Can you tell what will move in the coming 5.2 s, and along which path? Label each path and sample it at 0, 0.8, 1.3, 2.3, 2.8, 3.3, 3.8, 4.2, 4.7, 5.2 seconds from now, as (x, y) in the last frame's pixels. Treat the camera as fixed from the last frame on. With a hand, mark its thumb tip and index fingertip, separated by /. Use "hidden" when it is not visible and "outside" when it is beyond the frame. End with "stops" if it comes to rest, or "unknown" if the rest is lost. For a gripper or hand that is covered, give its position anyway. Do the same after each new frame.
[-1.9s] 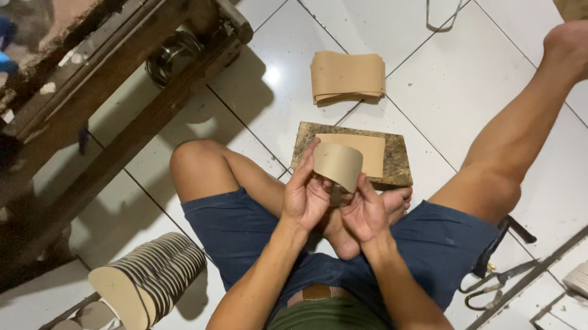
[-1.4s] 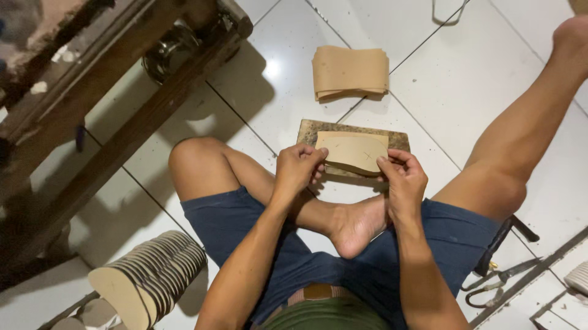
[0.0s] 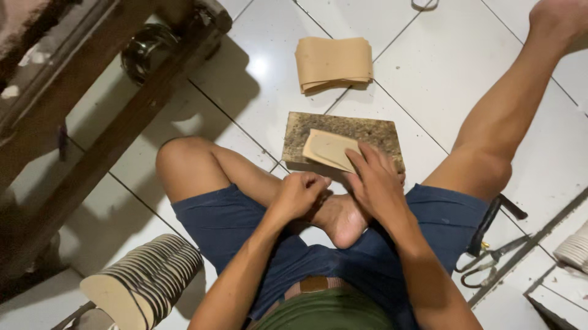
beige insole: (334, 151) (338, 173) (341, 189) hidden hidden hidden (340, 168) (350, 190) (370, 178) outside
pink and tan sheet: (333, 151) (354, 212) (348, 227) (330, 153) (355, 146) (355, 150) (341, 168) (351, 189) (372, 176) outside
left hand: (326, 176)/(322, 181) (329, 189)/(332, 181) (342, 213)/(338, 168) (319, 195)/(327, 165) (313, 195)/(322, 170) (320, 177)/(328, 160) (330, 163)/(329, 153) (339, 188)/(346, 171) (330, 192)/(330, 163) (219, 206)/(210, 186)
right hand: (349, 176)/(348, 153) (369, 185)/(363, 186) (360, 203)/(363, 200) (327, 166)/(331, 139) (314, 174)/(311, 133) (369, 155)/(368, 134) (377, 185)/(364, 177) (373, 196)/(373, 192) (384, 193)/(382, 182) outside

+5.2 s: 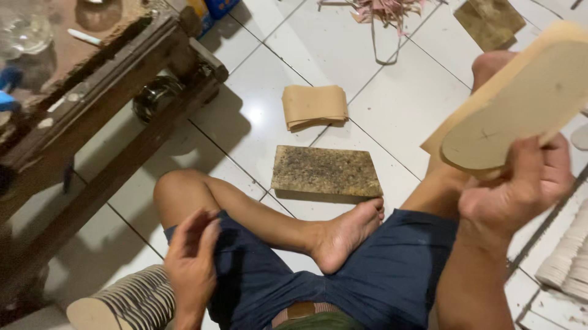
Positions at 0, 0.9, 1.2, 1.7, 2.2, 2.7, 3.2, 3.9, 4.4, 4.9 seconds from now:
beige insole: (519, 105) (398, 115) stops
pink and tan sheet: (517, 101) (398, 116) stops
beige insole: (94, 315) (96, 311) outside (260, 222) (295, 192) (322, 175) (323, 173) (321, 174) hidden hidden
pink and tan sheet: (314, 103) (310, 103) (304, 102) (349, 98) (325, 167) (325, 167) (325, 167) (322, 173) (336, 209) (337, 226)
left hand: (211, 228)/(204, 211) (115, 299)/(69, 303) (91, 312)/outside (257, 200)/(256, 185) (281, 179)/(277, 174) (297, 178)/(296, 186) (296, 177)/(295, 185) (328, 192)/(337, 168) (330, 208)/(333, 197) (319, 203)/(323, 200)
right hand: (528, 135)/(517, 138) (318, 126)/(319, 104) (314, 116)/(315, 109) (363, 104)/(364, 96) (325, 206)/(323, 193) (347, 192)/(353, 179) (344, 191)/(351, 176) (363, 185)/(367, 172) (354, 196)/(351, 189) (358, 206)/(352, 208)

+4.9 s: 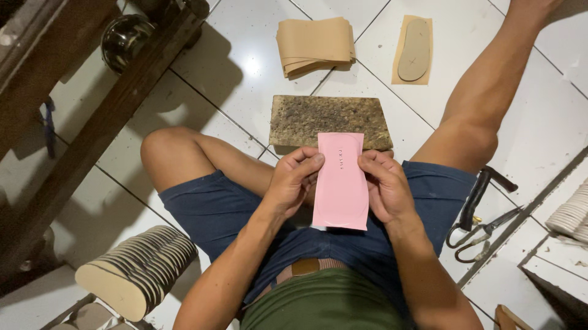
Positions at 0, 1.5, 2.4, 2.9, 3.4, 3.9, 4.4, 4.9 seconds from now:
beige insole: hidden hidden hidden (347, 174) (349, 188) (363, 177) hidden hidden
pink and tan sheet: (341, 181) (349, 126) (347, 125) (350, 167) (352, 181) (367, 175) (344, 167) (340, 177)
left hand: (321, 156)/(326, 153) (306, 183)/(309, 169) (322, 155)/(323, 135) (338, 176)/(340, 156) (349, 166)/(351, 159) (345, 182)/(364, 180) (321, 176)/(323, 171) (318, 166)/(321, 164)
right hand: (364, 159)/(358, 161) (286, 160)/(273, 122) (440, 88)/(427, 73) (369, 172)/(369, 163) (370, 190)/(372, 184) (385, 175)/(378, 166) (363, 177)/(360, 174) (354, 183)/(351, 179)

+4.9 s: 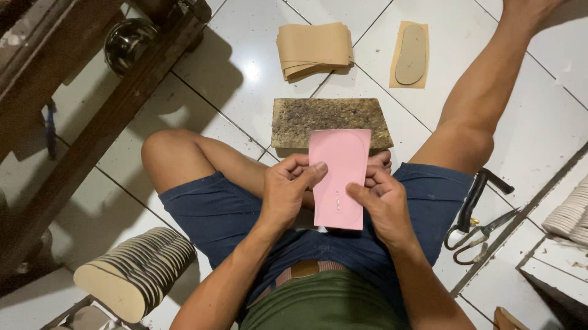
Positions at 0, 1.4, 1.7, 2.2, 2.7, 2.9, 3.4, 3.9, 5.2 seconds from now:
beige insole: hidden (339, 194) (337, 203) (413, 121) (408, 59) stops
pink and tan sheet: (339, 179) (340, 192) (338, 202) (417, 118) (408, 60) stops
beige insole: (108, 292) (108, 292) (108, 292) (108, 292) (108, 292) (108, 292) (108, 292) (135, 265) (127, 229)
tall stack of insoles: (141, 271) (141, 271) (141, 271) (141, 271) (141, 271) (141, 271) (141, 271) (141, 258) (130, 233)
left hand: (318, 166)/(321, 165) (327, 187)/(335, 169) (327, 191)/(345, 170) (311, 176)/(312, 153) (264, 172)/(265, 157) (217, 177)/(213, 161) (76, 260)/(43, 254) (124, 294)/(151, 261) (155, 241)/(168, 231)
right hand: (353, 183)/(350, 179) (383, 182)/(370, 174) (376, 192)/(366, 184) (436, 150)/(438, 144) (409, 95)/(431, 73) (383, 96)/(394, 77) (319, 119)/(320, 104) (256, 207)/(241, 184) (135, 279)/(100, 274)

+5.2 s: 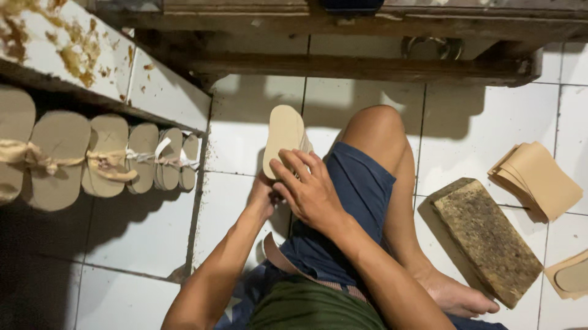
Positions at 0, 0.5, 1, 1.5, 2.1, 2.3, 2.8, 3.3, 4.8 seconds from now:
beige insole: (283, 140) (307, 137) (333, 101) (317, 92) (306, 97) (346, 127) (401, 235) (411, 236) (450, 239)
pink and tan sheet: (539, 178) (539, 178) (539, 178) (539, 178) (539, 178) (539, 178) (537, 182) (534, 182) (509, 250)
tall stack of insoles: (292, 149) (300, 150) (324, 113) (322, 109) (328, 118) stops
left hand: (277, 162)/(285, 163) (280, 144)/(300, 147) (310, 105)/(312, 118) (330, 86)/(314, 69) (305, 67)/(307, 60) (340, 100)/(344, 86) (437, 226)/(443, 222) (446, 223)/(450, 221) (457, 211)/(452, 205)
right hand: (279, 187)/(275, 162) (302, 169)/(300, 158) (316, 134)/(317, 118) (324, 164)/(331, 139) (465, 240)/(464, 229) (484, 243)/(487, 233) (524, 207)/(555, 198) (534, 205)/(542, 203) (479, 268)/(482, 256)

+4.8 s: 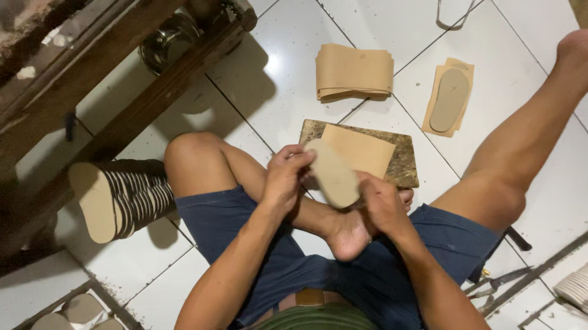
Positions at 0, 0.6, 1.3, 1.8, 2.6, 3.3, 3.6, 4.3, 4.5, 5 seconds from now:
beige insole: (332, 172) (358, 155) (354, 151) hidden hidden (385, 152) hidden hidden hidden (362, 173)
pink and tan sheet: (360, 151) (360, 151) (355, 151) (353, 194) (350, 221) (356, 158) (378, 155) (382, 158) (376, 174) (364, 177)
left hand: (310, 152)/(307, 148) (330, 147)/(323, 156) (329, 148)/(313, 159) (331, 178)/(333, 177) (337, 174)/(338, 176) (323, 198)/(341, 168) (312, 199)/(326, 187) (338, 187)/(348, 172) (342, 176)/(348, 162) (347, 173)/(348, 162)
right hand: (361, 179)/(358, 165) (383, 168)/(389, 160) (349, 180)/(361, 146) (367, 204)/(360, 194) (361, 206)/(361, 199) (369, 165)/(376, 149) (303, 174)/(303, 134) (414, 137)/(405, 113) (376, 192)/(382, 170) (395, 199)/(381, 190)

